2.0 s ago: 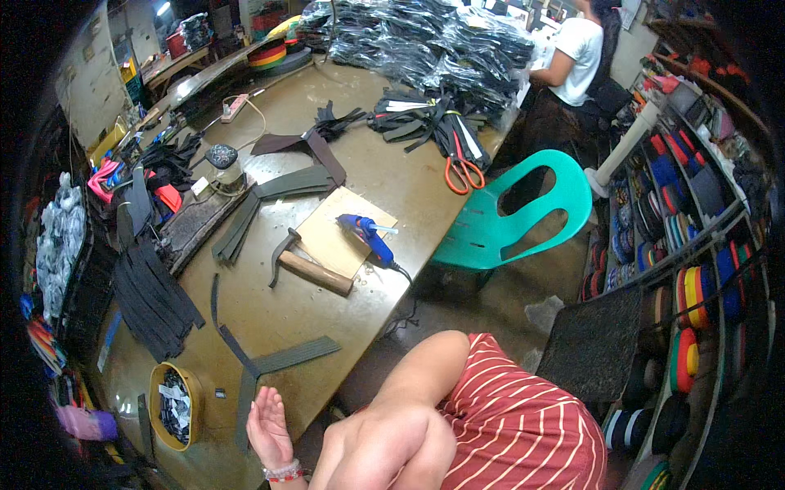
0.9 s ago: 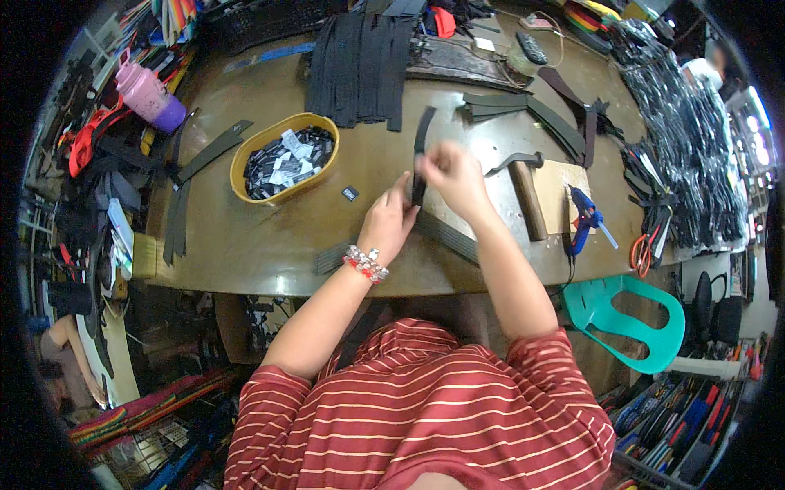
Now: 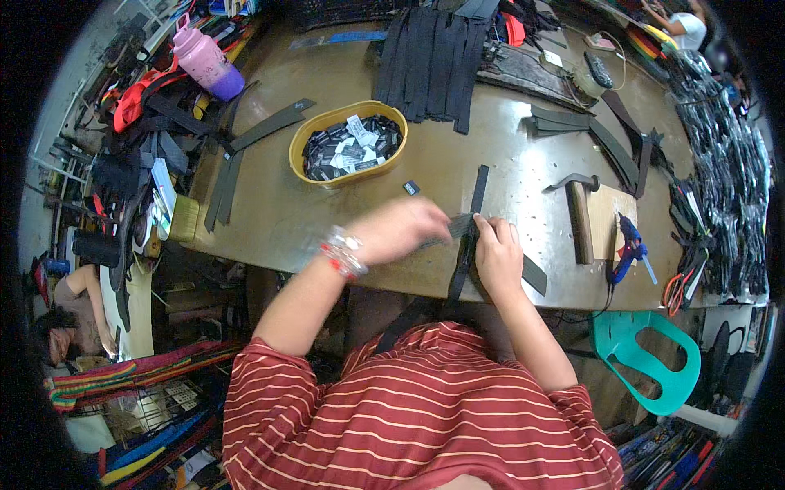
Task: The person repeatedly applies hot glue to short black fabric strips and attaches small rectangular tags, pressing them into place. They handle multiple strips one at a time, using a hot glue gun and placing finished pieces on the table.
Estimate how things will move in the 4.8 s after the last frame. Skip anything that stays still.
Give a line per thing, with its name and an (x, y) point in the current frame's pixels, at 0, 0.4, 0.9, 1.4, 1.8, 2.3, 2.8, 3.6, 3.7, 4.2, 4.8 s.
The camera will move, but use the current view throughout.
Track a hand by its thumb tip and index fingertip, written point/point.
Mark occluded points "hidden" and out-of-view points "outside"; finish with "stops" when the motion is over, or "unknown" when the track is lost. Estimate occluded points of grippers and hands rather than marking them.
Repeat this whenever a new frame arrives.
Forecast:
small white printed tag: hidden hidden (454, 222) (450, 227) (452, 227) (450, 227) (451, 228) (450, 228) (450, 229) (452, 229) (463, 237)
left hand: (420, 231)/(441, 238) (338, 139)/(345, 135) (453, 254)/(460, 247) (467, 252)/(471, 245) (473, 251)/(476, 243) (476, 255)/(478, 245) (477, 256)/(479, 245) (485, 257)/(486, 244) (485, 257)/(486, 244) (487, 270)/(490, 252) (451, 209)/(459, 208)
right hand: (484, 236)/(480, 217) (485, 229)/(485, 216) (472, 225)/(472, 225) (466, 233)/(469, 230) (467, 233)/(470, 229) (467, 234)/(469, 231) (465, 233)/(468, 230) (465, 233)/(469, 231) (464, 234)/(468, 231) (467, 235)/(470, 231) (481, 240)/(485, 235)

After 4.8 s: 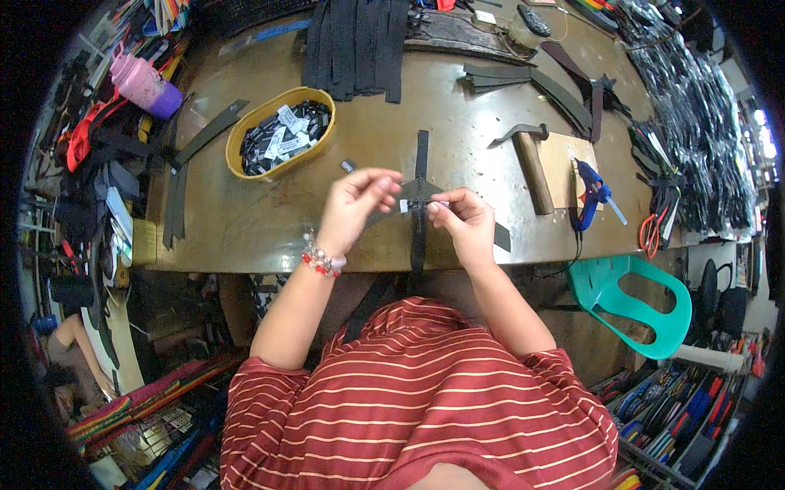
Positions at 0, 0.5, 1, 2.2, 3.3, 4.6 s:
blue hot glue gun: (592, 189) (592, 189) (592, 189) (463, 173) (590, 186) (590, 186)
small white printed tag: (408, 206) (430, 219) (425, 216) (399, 183) (411, 189) hidden
left hand: (390, 179)/(399, 177) (418, 223)/(421, 206) (407, 214)/(413, 209) (384, 186)/(388, 181) (406, 190)/(396, 189) (400, 211)/(417, 196)
right hand: (428, 206)/(432, 201) (440, 223)/(435, 209) (490, 209)/(493, 201) (455, 191)/(477, 176) (435, 194)/(432, 180) (430, 165)/(434, 161)

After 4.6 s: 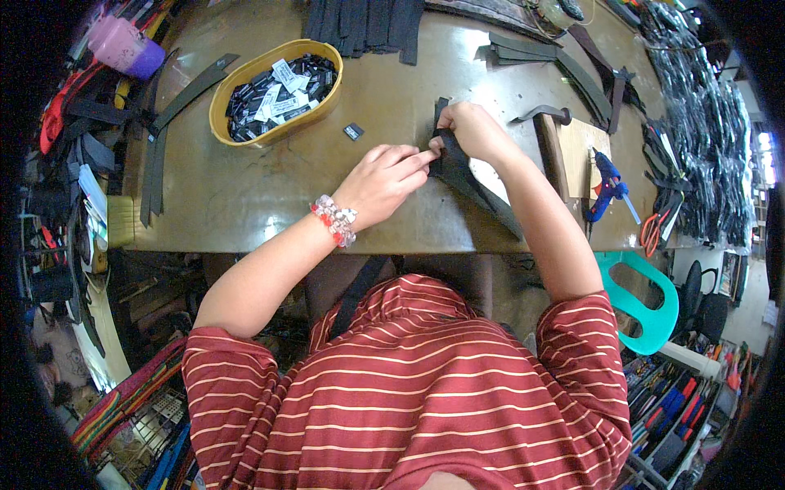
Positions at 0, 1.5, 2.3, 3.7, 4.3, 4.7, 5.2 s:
blue hot glue gun: (608, 180) (608, 180) (608, 180) (608, 180) (608, 180) (609, 179) (480, 151)
olive V-shaped strap with black strip attached: (446, 157) (148, 113) (155, 121) stops
narrow black fabric strip: hidden hidden hidden (429, 153) (419, 151) (416, 140) (424, 150)
left hand: (407, 184)/(427, 170) (134, 143)/(143, 130) (396, 32)/(383, 30) (437, 57)/(449, 66) (420, 180)/(423, 126) (419, 173)/(417, 125) (430, 178)/(430, 118)
right hand: (440, 135)/(445, 131) (540, 170)/(552, 142) (539, 169)/(550, 140) (430, 268)/(424, 258) (413, 260)/(415, 248) (594, 185)/(606, 183) (479, 177)/(492, 162)

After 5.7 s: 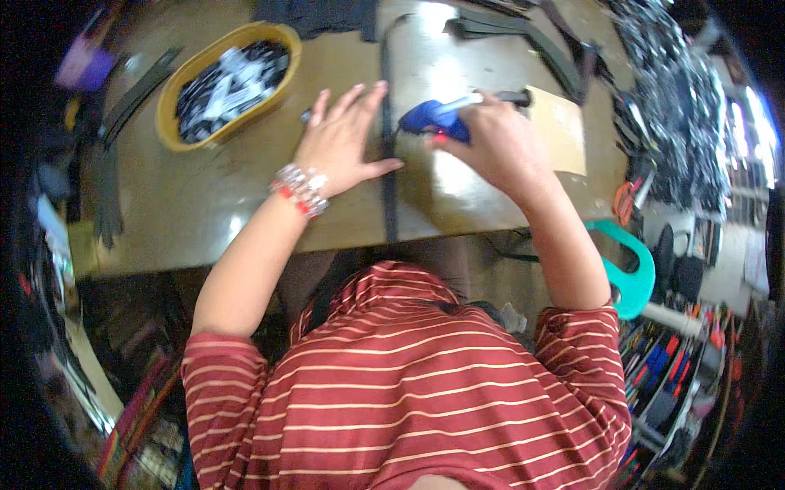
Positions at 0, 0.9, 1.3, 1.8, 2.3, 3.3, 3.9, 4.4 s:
blue hot glue gun: (439, 120) (591, 161) (591, 161) (591, 161) (579, 158) (440, 109) (582, 162) (585, 166)
olive V-shaped strap: hidden hidden (482, 81) (382, 130) stops
small black tag: (305, 116) (305, 116) (305, 116) (305, 116) (305, 116) (305, 116) (315, 114) (378, 126)
left hand: (397, 162)/(381, 82) (378, 153)/(360, 75) (400, 91)/(390, 12) (362, 132)/(353, 129) (372, 148)/(385, 128) (372, 136)/(376, 108) (313, 113)/(299, 112) (371, 121)/(360, 107)
right hand: (437, 145)/(469, 130) (517, 34)/(530, 33) (503, 110)/(512, 100) (403, 134)/(402, 122) (560, 170)/(582, 173) (425, 130)/(451, 117) (566, 176)/(581, 182) (437, 161)/(446, 146)

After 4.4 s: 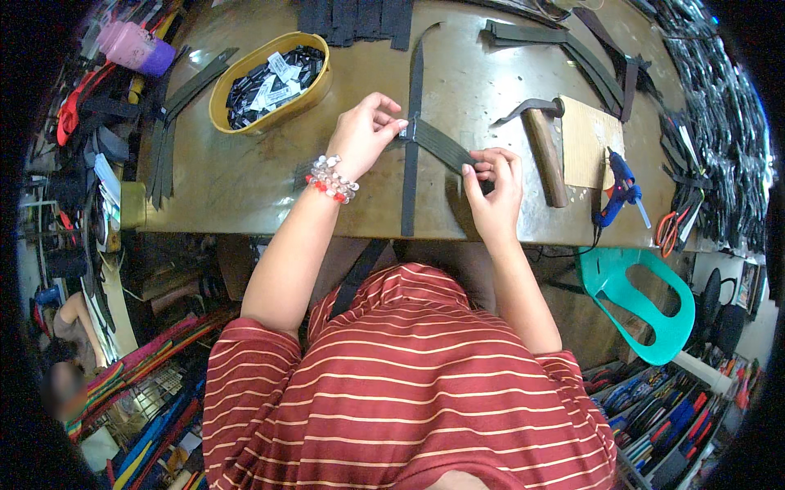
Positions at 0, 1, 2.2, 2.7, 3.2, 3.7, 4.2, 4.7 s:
hammer with wooden handle: (543, 149) (543, 149) (540, 131) (477, 205) (549, 142) (549, 150) stops
narrow black fabric strip: (413, 129) (422, 125) (463, 148) (470, 137) (442, 96) (410, 75) (411, 145) (411, 151)
olive V-shaped strap: (415, 129) (424, 142) (453, 171) (453, 167) (425, 112) (413, 130) (415, 146) (414, 160)
small black tag: (406, 129) (406, 141) (446, 166) (447, 164) hidden hidden hidden hidden
left hand: (401, 124)/(393, 111) (389, 162)/(403, 151) (452, 252)/(467, 197) (453, 246)/(467, 192) (387, 112)/(398, 119) (402, 131)/(396, 123) (406, 132)/(408, 125) (403, 179)/(410, 173)
right hand: (464, 167)/(473, 152) (422, 122)/(432, 123) (544, 155)/(552, 123) (474, 229)/(484, 187) (552, 163)/(544, 132) (406, 84)/(423, 82) (428, 157)/(424, 139) (435, 165)/(420, 135)

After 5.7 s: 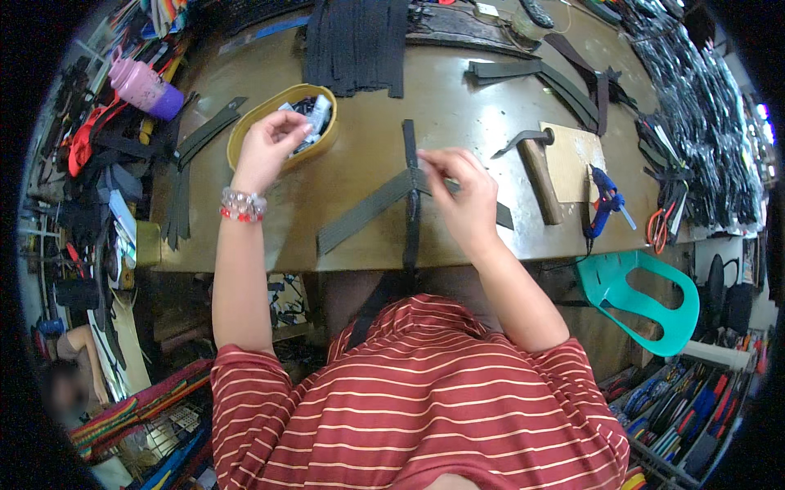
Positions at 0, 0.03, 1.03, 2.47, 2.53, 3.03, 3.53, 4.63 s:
blue hot glue gun: (605, 195) (605, 195) (605, 195) (518, 151) (555, 147) (601, 188) stops
narrow black fabric strip: (413, 179) (413, 179) (413, 179) (413, 179) (413, 179) (413, 179) (415, 180) (417, 152)
small white printed tag: (318, 116) (331, 121) (425, 203) (393, 170) (392, 171) (450, 239) (425, 177) (419, 177)
left hand: (309, 130)/(306, 128) (319, 132)/(318, 131) (406, 204)/(409, 197) (380, 170)/(385, 166) (381, 170)/(386, 168) (436, 237)/(438, 235) (395, 186)/(408, 173) (401, 154)/(411, 149)
right hand: (428, 174)/(423, 160) (424, 170)/(419, 157) (476, 205)/(480, 203) (494, 176)/(506, 158) (542, 161)/(553, 151) (446, 248)/(447, 245) (424, 175)/(435, 180) (436, 212)/(427, 196)

